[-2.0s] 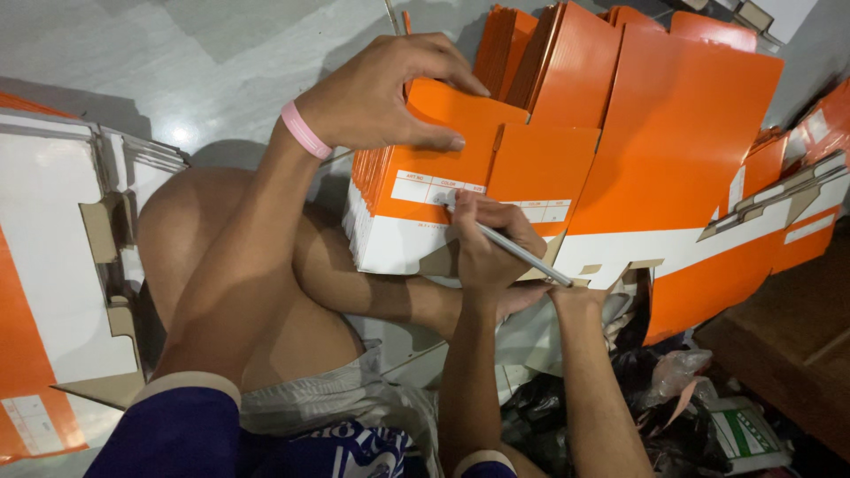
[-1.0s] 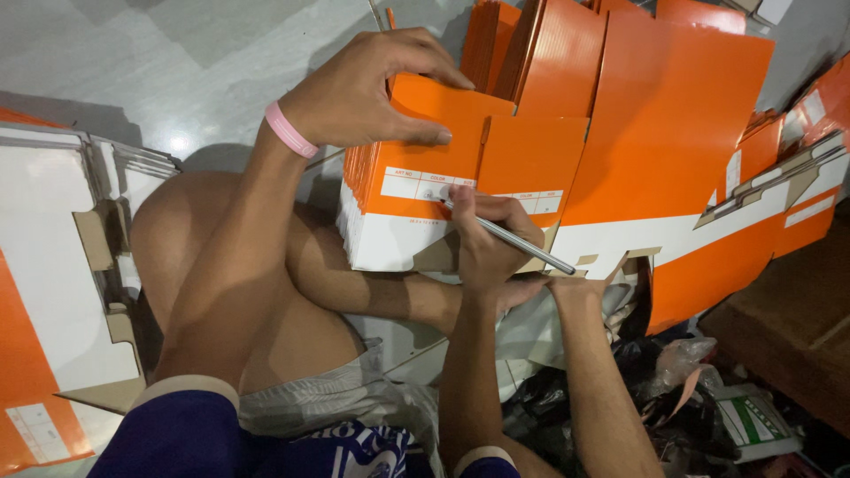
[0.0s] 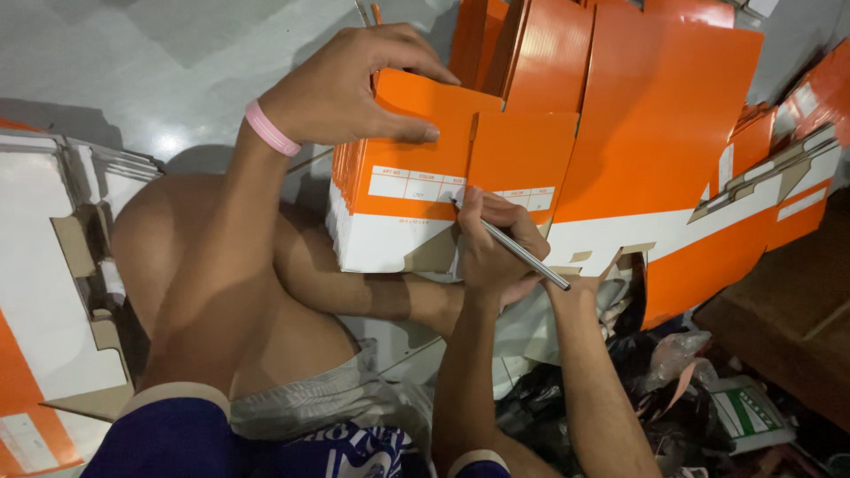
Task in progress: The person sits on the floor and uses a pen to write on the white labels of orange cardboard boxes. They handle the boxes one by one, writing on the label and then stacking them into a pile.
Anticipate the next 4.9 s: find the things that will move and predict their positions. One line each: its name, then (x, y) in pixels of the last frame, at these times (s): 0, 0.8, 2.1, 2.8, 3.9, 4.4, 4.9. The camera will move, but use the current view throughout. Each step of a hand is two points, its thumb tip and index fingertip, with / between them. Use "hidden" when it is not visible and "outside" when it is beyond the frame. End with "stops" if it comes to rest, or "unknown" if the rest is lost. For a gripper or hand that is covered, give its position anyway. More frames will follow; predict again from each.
silver pen: (513, 246) (514, 247) (584, 325) (600, 335) (477, 259) stops
flat orange and white box: (631, 149) (631, 149) (646, 182) (696, 117) stops
flat orange and white box: (414, 165) (413, 167) (462, 192) (527, 177) (525, 168) stops
flat orange and white box: hidden hidden (388, 225) (388, 225) (405, 205) stops
left hand: (430, 138)/(444, 86) (429, 140)/(443, 89) (443, 137)/(469, 95) (494, 153)/(511, 101) (492, 156)/(499, 101) stops
right hand: (476, 192)/(479, 216) (478, 195)/(480, 218) (608, 275)/(592, 267) (609, 306)/(605, 297) (432, 211)/(441, 229) stops

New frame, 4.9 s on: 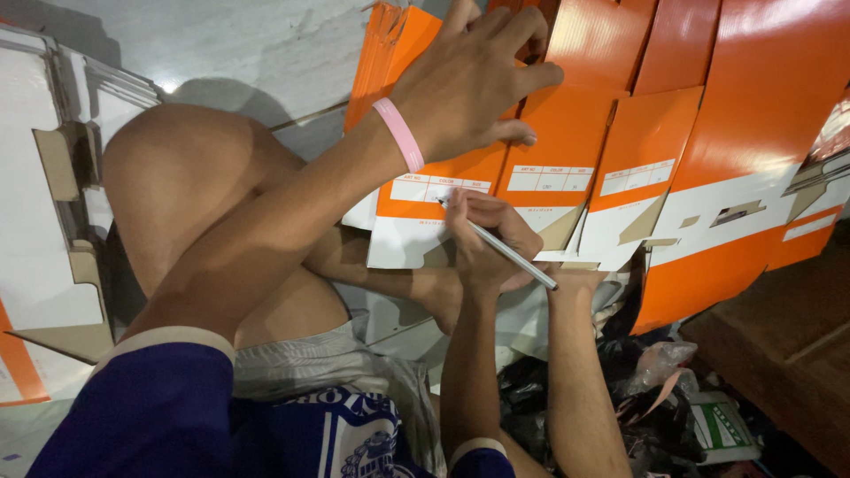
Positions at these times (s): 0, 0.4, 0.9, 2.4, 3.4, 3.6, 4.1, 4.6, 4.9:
silver pen: (499, 246) (505, 245) (506, 245) (528, 256) (536, 254) (557, 259) (559, 261) (538, 263) (497, 221)
flat orange and white box: (434, 181) (435, 180) (435, 180) (443, 177) (440, 179) (465, 175) (487, 168) (516, 160) (528, 164)
flat orange and white box: hidden hidden hidden hidden hidden (385, 171) (404, 145) (412, 136) (412, 146)
left hand: (529, 142)/(546, 84) (530, 141)/(545, 85) (530, 140)/(545, 84) (532, 146)/(546, 88) (528, 146)/(542, 90) (493, 131)/(536, 37) (467, 131)/(479, 55) (498, 113)/(486, 36) (508, 125)/(491, 45)
right hand: (458, 192)/(464, 212) (464, 190)/(468, 212) (464, 192)/(469, 210) (496, 198)/(496, 218) (503, 205)/(504, 218) (538, 210)/(536, 229) (546, 211)/(538, 226) (521, 201)/(515, 216) (470, 163)/(468, 186)

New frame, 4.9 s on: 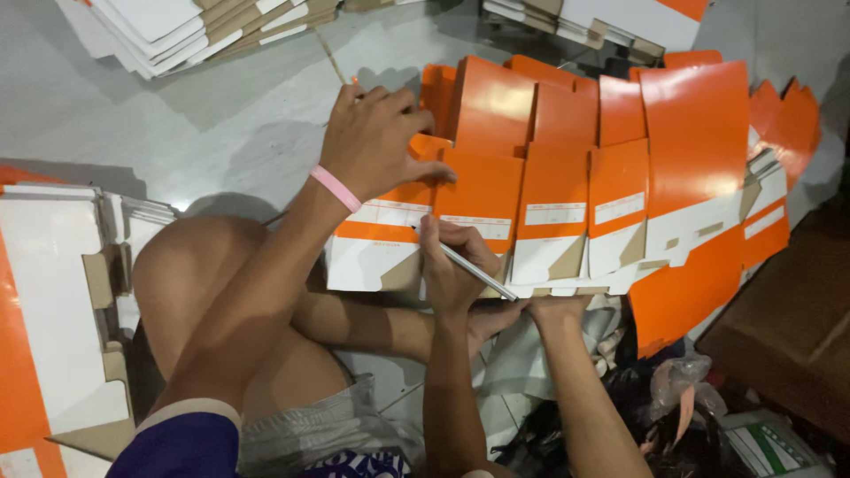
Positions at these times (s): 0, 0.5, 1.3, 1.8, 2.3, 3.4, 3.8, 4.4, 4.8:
silver pen: (466, 264) (487, 282) (505, 275) (633, 262) (626, 275) (614, 277) (633, 346) (458, 250) (435, 251)
flat orange and white box: (680, 159) (680, 159) (680, 159) (680, 159) (686, 164) (676, 148) (676, 139) stops
flat orange and white box: (554, 202) (554, 202) (554, 202) (554, 202) (559, 186) stops
flat orange and white box: (475, 212) (476, 211) (472, 185) (445, 181) (454, 183) (477, 181) (491, 188) stops
flat orange and white box: (380, 219) (373, 236) (373, 236) (398, 196) (414, 224) (386, 205) (376, 211) (360, 210) (354, 189)
left hand: (452, 187)/(425, 134) (449, 189)/(462, 145) (462, 189)/(470, 141) (433, 170)/(417, 130) (450, 180)/(391, 133) (406, 152)/(371, 111) (403, 135)/(360, 123) (395, 103)/(361, 125) (344, 64)/(362, 129)
right hand: (432, 222)/(435, 241) (473, 244)/(471, 259) (498, 238)/(486, 243) (645, 252)/(649, 252) (605, 254)/(621, 257) (611, 264)/(619, 260) (663, 365)/(636, 308) (404, 221)/(423, 217) (391, 208)/(399, 220)

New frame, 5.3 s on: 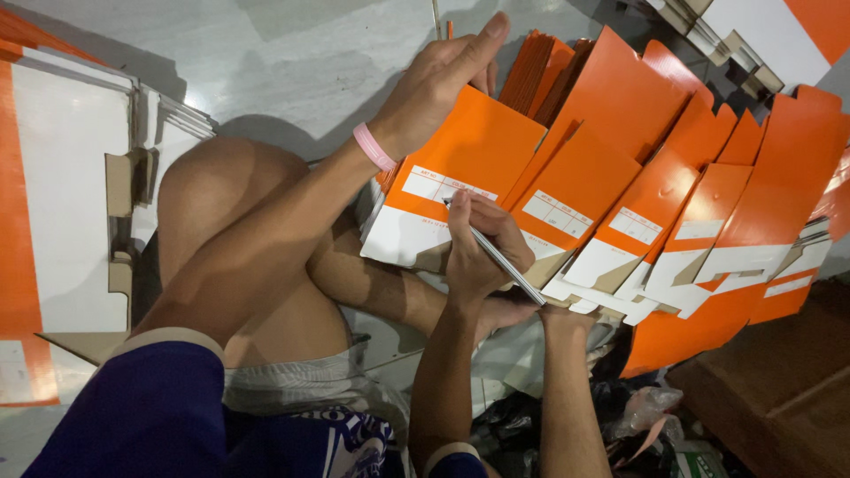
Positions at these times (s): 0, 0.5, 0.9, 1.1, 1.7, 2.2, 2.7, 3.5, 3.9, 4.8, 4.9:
silver pen: (495, 254) (506, 256) (503, 254) (496, 255) (505, 257) (504, 255) (506, 258) (525, 264) (527, 265) (648, 352) (646, 337)
flat orange and white box: (640, 215) (640, 215) (640, 215) (640, 215) (640, 215) (640, 215) (640, 215) (640, 215) (640, 215) (638, 205) (622, 208)
flat orange and white box: (564, 202) (564, 202) (564, 202) (564, 202) (564, 202) (564, 202) (564, 202) (564, 202) (564, 202) (555, 195) (538, 194)
left hand: (487, 37)/(470, 108) (490, 48)/(473, 102) (498, 48)/(481, 98) (498, 53)/(483, 99) (502, 58)/(481, 103) (505, 61)/(468, 103) (507, 60)/(461, 101) (510, 57)/(468, 95) (511, 56)/(477, 96) (484, 34)/(465, 78) (485, 39)/(463, 87)
right hand: (462, 196)/(465, 212) (468, 196)/(470, 217) (469, 197)/(472, 216) (533, 228)/(528, 242) (567, 244)/(557, 253) (573, 254)/(565, 257) (588, 269)/(581, 268) (599, 283)/(592, 278) (601, 282)/(595, 275) (665, 322)/(661, 303) (704, 323)/(703, 320)

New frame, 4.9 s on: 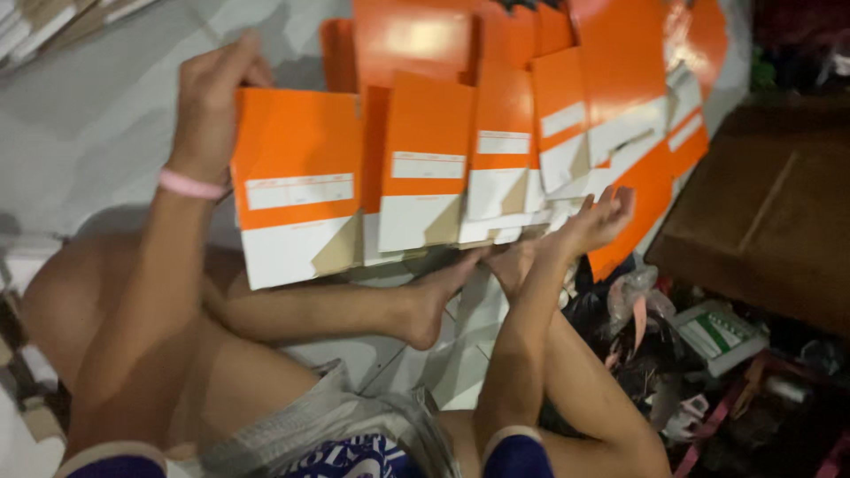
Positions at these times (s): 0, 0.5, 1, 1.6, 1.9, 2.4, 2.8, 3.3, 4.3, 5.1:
silver pen: (575, 231) (560, 189) (557, 162) (549, 175) (582, 141) (554, 204) (498, 168) (542, 260) hidden (585, 222)
flat orange and white box: (614, 80) (612, 79) (580, 70) (547, 60) (552, 69) (507, 117) (458, 108) (544, 226) (669, 175) (628, 184)
flat orange and white box: (503, 133) (480, 105) (437, 92) (418, 64) (415, 61) (301, 71) hidden hidden hidden hidden
flat orange and white box: (428, 157) (394, 120) (353, 114) (340, 63) (346, 68) (288, 191) hidden hidden hidden hidden
flat orange and white box: (300, 186) (322, 184) (302, 179) (296, 143) (308, 144) (307, 244) hidden hidden hidden hidden
stack of flat orange boxes: (339, 56) (339, 56) (339, 56) (339, 56) (339, 56) (339, 56) (339, 56) (339, 56) (385, 119) (392, 130)
left hand: (247, 43)/(264, 93) (293, 117)/(257, 94) (265, 96)/(243, 80) (275, 96)/(228, 67) (294, 109)/(242, 68) (293, 107)/(248, 49) (296, 118)/(247, 43) (316, 214)/(223, 113) (270, 126)/(227, 102) (304, 153)/(240, 93)
right hand: (615, 194)/(617, 192) (581, 161)/(575, 166) (548, 155)/(551, 155) (552, 164)/(540, 166) (574, 128)/(556, 124) (548, 201)/(536, 210) (491, 170)/(508, 147) (586, 239)/(558, 211) (610, 244)/(606, 218) (589, 205)/(574, 196)

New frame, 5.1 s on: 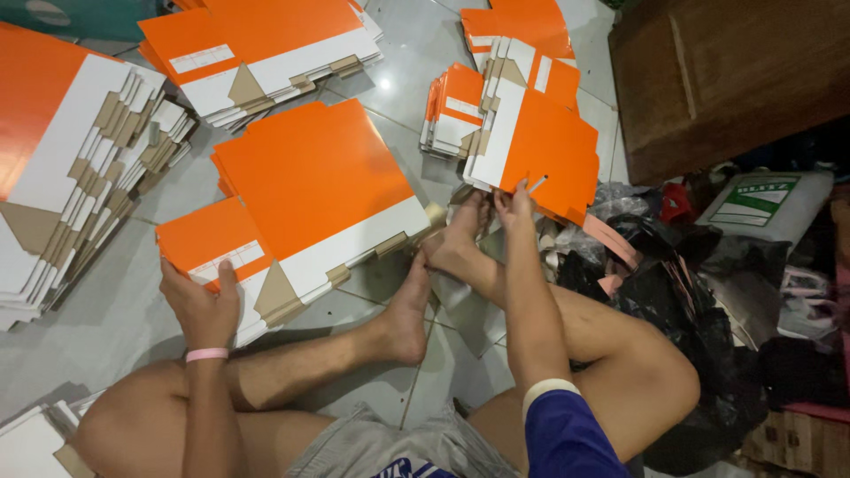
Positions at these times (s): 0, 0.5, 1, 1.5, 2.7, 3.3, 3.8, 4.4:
silver pen: (535, 185) (528, 171) (498, 206) (447, 212) (449, 209) (449, 206) (453, 204) (457, 206)
flat orange and white box: (538, 133) (521, 111) (501, 134) stops
stack of flat orange boxes: (303, 212) (297, 206) (285, 214) (314, 201) (320, 196) (315, 196) (320, 196) (349, 190)
left hand: (229, 265)/(161, 251) (217, 269)/(150, 258) (178, 234)/(158, 210) (182, 226)/(182, 211) (195, 247)/(197, 250) (197, 252)/(193, 256) (185, 256)/(184, 253) (166, 251)/(157, 245)
right hand: (526, 169)/(512, 170) (522, 159)/(508, 187) (520, 186)/(474, 191) (421, 194)/(435, 180) (423, 190)/(434, 189) stops

